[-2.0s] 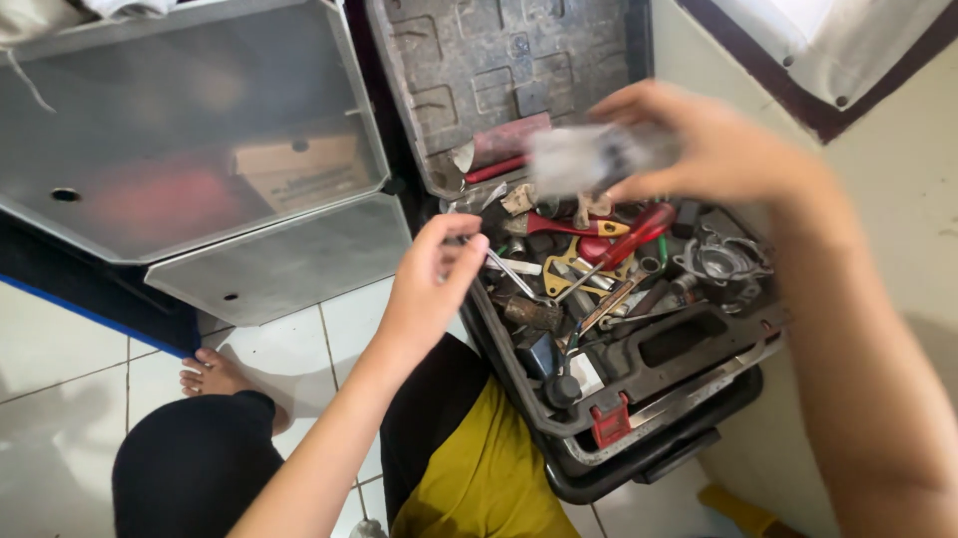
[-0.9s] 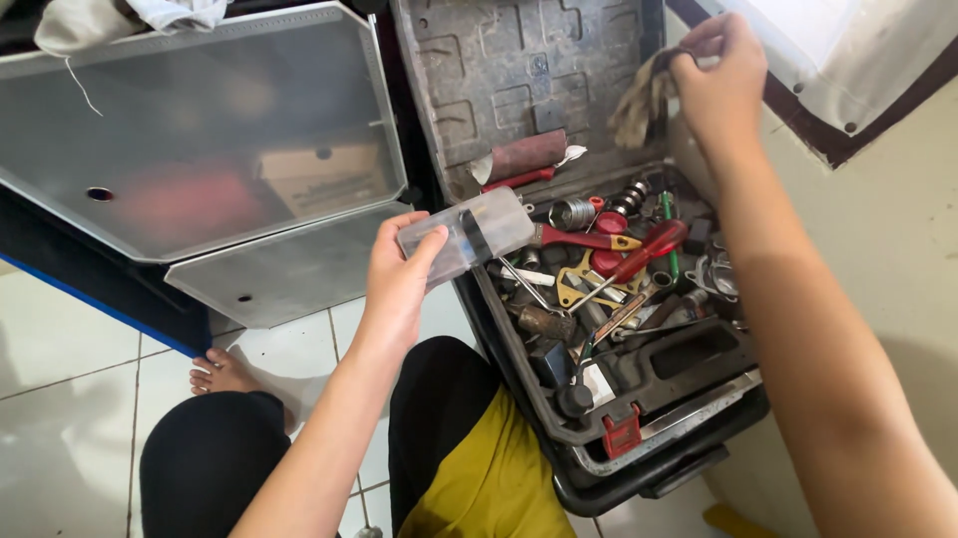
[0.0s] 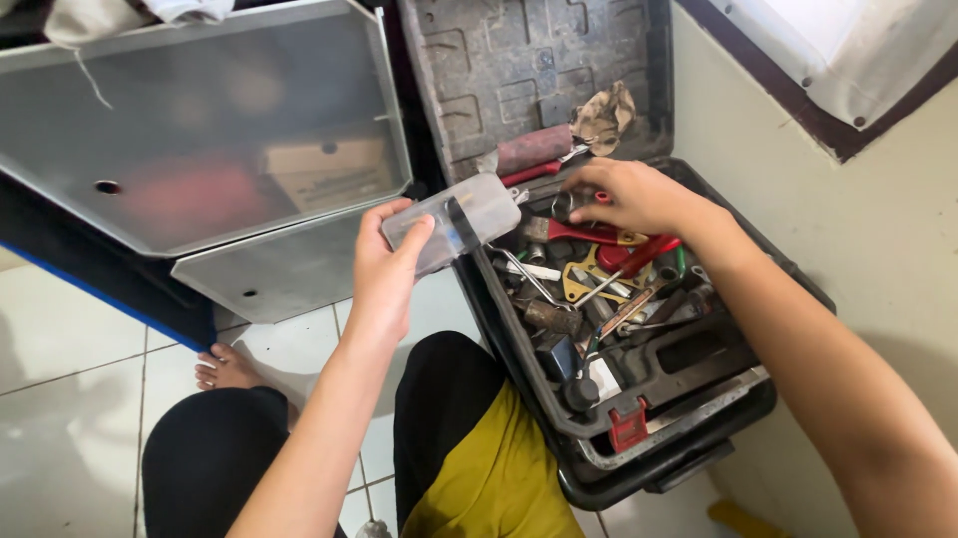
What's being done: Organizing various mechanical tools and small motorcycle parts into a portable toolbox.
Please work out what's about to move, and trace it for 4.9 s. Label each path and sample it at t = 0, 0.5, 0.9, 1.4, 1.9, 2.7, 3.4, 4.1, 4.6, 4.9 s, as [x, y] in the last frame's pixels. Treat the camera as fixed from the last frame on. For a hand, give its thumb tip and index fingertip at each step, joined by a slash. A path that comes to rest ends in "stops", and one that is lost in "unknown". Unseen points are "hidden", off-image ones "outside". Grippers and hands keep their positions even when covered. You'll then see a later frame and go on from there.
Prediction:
translucent plastic case with black band: [452, 223] [455, 226] [461, 227] [462, 229] [455, 229] [452, 227] [635, 240] [614, 267] [628, 287] [636, 280]
large steel socket: [570, 203] [569, 203] [532, 275] [555, 252] stops
long red-handled screwdriver: [629, 266] [629, 266] [629, 266] [634, 254] [679, 151] [601, 201] [616, 208] stops
left hand: [426, 223]/[410, 204] [428, 223]/[412, 205] [437, 225]/[420, 206] [436, 226]/[421, 207] [431, 226]/[415, 207] [426, 223]/[411, 206] [532, 244]/[502, 207] [565, 306]/[559, 271] [590, 328]/[582, 291] [615, 328]/[601, 270]
right hand: [575, 222]/[567, 189] [573, 226]/[564, 187] [540, 300]/[525, 254] [665, 255]/[643, 221] [734, 161]/[726, 125] [669, 198]/[650, 167] [681, 233]/[669, 197] [641, 249]/[652, 225] [759, 279]/[769, 229] [727, 309]/[760, 222]

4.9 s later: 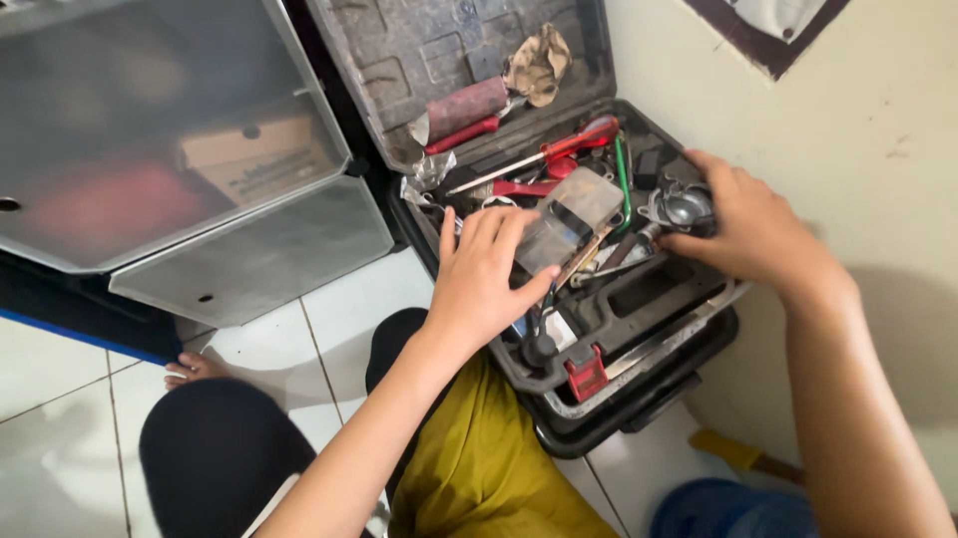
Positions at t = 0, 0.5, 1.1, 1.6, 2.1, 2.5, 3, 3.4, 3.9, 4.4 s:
cast metal engine cover: [681, 208] [680, 200] [693, 199] [691, 202] [695, 199] [703, 194] [683, 134] [605, 108] [596, 114] [598, 119]
left hand: [553, 276]/[533, 220] [556, 271]/[535, 212] [558, 273]/[539, 214] [555, 274]/[536, 215] [553, 273]/[536, 217] [560, 277]/[538, 210] [555, 291]/[554, 216] stops
right hand: [666, 244]/[691, 152] [668, 238]/[693, 159] [673, 236]/[711, 166] [671, 234]/[711, 173] [674, 234]/[714, 172] [675, 231]/[729, 164] [656, 172]/[709, 88] [587, 156]/[630, 75] [571, 154]/[613, 81] [573, 155]/[620, 86]

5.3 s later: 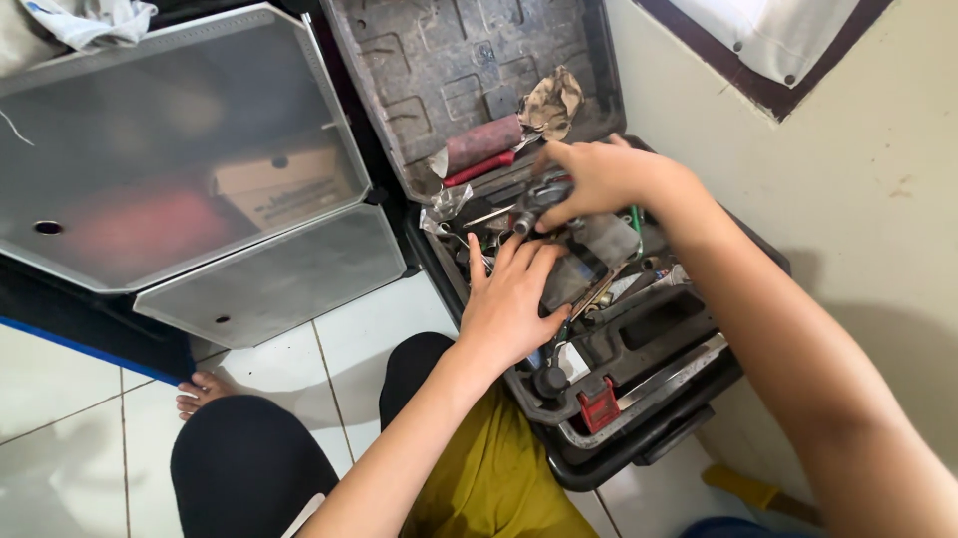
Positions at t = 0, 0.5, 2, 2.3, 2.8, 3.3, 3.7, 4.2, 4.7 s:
small squeezed glue tube: [634, 279] [634, 279] [638, 284] [637, 285] [669, 261] [697, 251] [681, 276] [658, 279] [658, 279]
small black block: [652, 201] [652, 201] [652, 201] [652, 201] [652, 201] [652, 201] [652, 201] [663, 197] [710, 210]
right hand: [547, 231]/[541, 167] [707, 222]/[690, 204] [688, 265]/[679, 247] [688, 274]/[681, 258] [708, 254]/[696, 228] [722, 244]/[714, 236] [701, 267]/[689, 256] [652, 220]/[651, 182] [688, 233]/[697, 200]

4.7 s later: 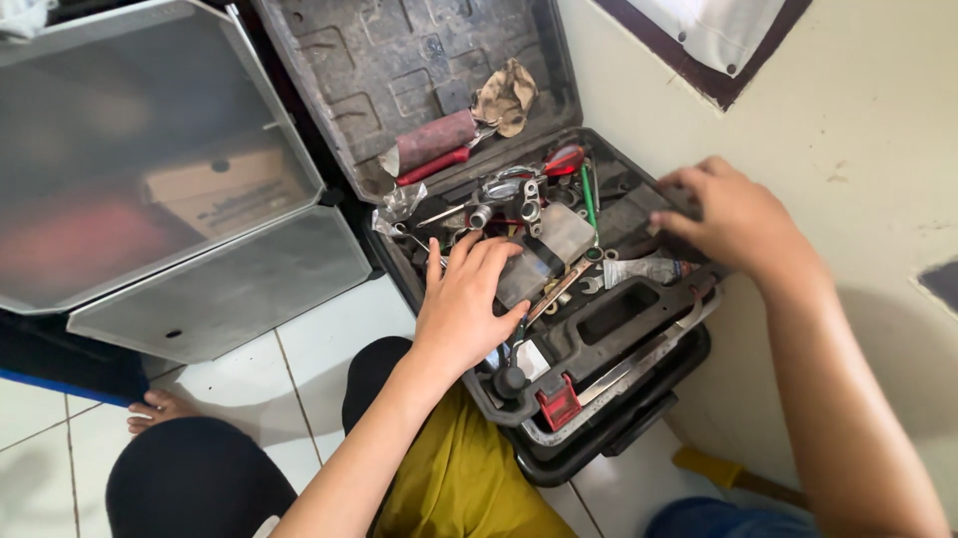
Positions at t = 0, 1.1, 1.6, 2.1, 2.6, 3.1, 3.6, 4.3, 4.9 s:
translucent plastic case with black band: [545, 254] [523, 259] stops
cast metal engine cover: [507, 194] [507, 194] [507, 194] [507, 194] [513, 195] [604, 106] [594, 115] [593, 114] [626, 114]
small black block: [674, 202] [550, 142] [549, 144] hidden hidden hidden hidden hidden hidden
reddish sandpaper roll: [431, 142] [425, 138] [415, 116] [418, 156] [417, 173] [453, 194] [483, 205] stops
crinkled clear plastic wrapper: [398, 208] [398, 208] [398, 208] hidden hidden hidden hidden [401, 197] [449, 293]
flat black piece: hidden hidden hidden hidden hidden hidden hidden [429, 220] [424, 266]
left hand: [524, 307]/[516, 250] [423, 158]/[404, 145] [407, 137]/[396, 107] [419, 181]/[410, 162] [416, 193]/[407, 173] [450, 216]/[439, 192] [465, 208]/[454, 175] [393, 206]/[395, 187] [437, 272]/[435, 256]
right hand: [654, 225]/[662, 192] [538, 150]/[537, 135] [540, 151]/[537, 134] [513, 238]/[487, 167] [517, 238]/[506, 158] [577, 137]/[637, 90] [567, 148]/[629, 98] [570, 147]/[626, 100] [604, 127]/[664, 89]

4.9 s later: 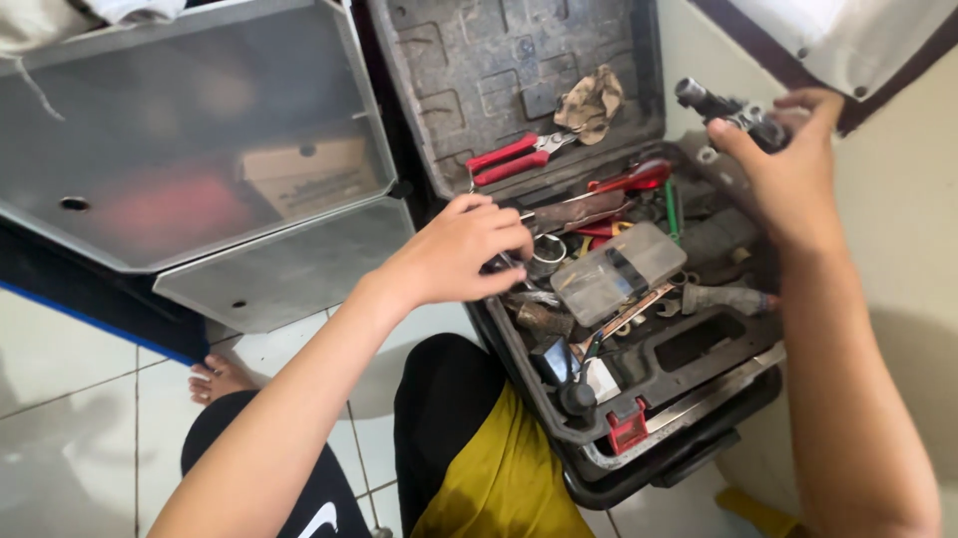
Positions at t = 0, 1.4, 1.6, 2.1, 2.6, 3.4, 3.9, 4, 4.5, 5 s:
crumpled brown rag: [590, 103] [590, 103] [590, 103] [590, 103] [590, 103] [590, 103] [590, 103] [590, 103] [580, 107] [602, 84]
long red-handled screwdriver: [593, 190] [593, 190] [593, 190] [593, 190] [593, 190] [550, 183] [563, 179] [569, 184] [597, 182] [597, 182]
cast metal engine cover: [737, 118] [738, 241] [738, 235] [745, 240] [750, 246] stops
reddish sandpaper roll: [576, 211] [576, 211] [576, 211] [575, 185] [676, 186] [720, 191] stops
flat black piece: [501, 262] [503, 250] hidden hidden hidden [451, 189] [498, 220] [498, 228] [500, 230] [506, 221]
left hand: [519, 270]/[519, 253] [529, 277]/[512, 256] [528, 254]/[511, 234] [515, 249]/[510, 228] [512, 237]/[506, 221] [460, 182]/[454, 174] [512, 242]/[490, 222] [518, 252]/[493, 241] [518, 245]/[507, 222] [509, 232]/[504, 198]
right hand: [715, 130]/[791, 93] [722, 260]/[757, 235] [727, 245]/[773, 210] [597, 196]/[590, 171] [701, 180]/[680, 160] [580, 195]/[573, 184] [583, 187]/[582, 175] [587, 190]/[580, 177] [601, 141]/[583, 100] [618, 69]/[620, 61]

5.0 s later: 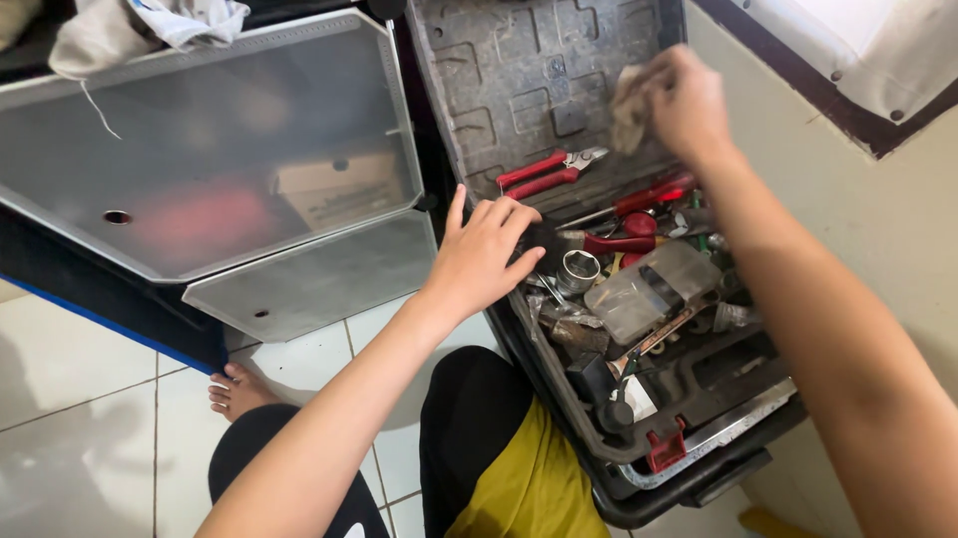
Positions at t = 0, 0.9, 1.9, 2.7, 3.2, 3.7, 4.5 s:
crumpled brown rag: [632, 108] [728, 347] [866, 367] stops
red-handled cutting pliers: [551, 170] [551, 170] [565, 166] [649, 200] [629, 224] [645, 221] [645, 221]
flat black piece: [540, 245] [576, 249] stops
left hand: [539, 254]/[535, 220] [558, 244]/[555, 216] [507, 201]/[497, 172] [554, 250]/[548, 235] [536, 234]/[532, 216] [509, 196]/[503, 180] [509, 205]/[509, 194]
right hand: [644, 92]/[645, 84] [751, 353]/[713, 335] [581, 183]/[577, 166] [675, 218]/[675, 195] [659, 241]/[660, 221] [670, 411]/[633, 371] [661, 387]/[649, 366]

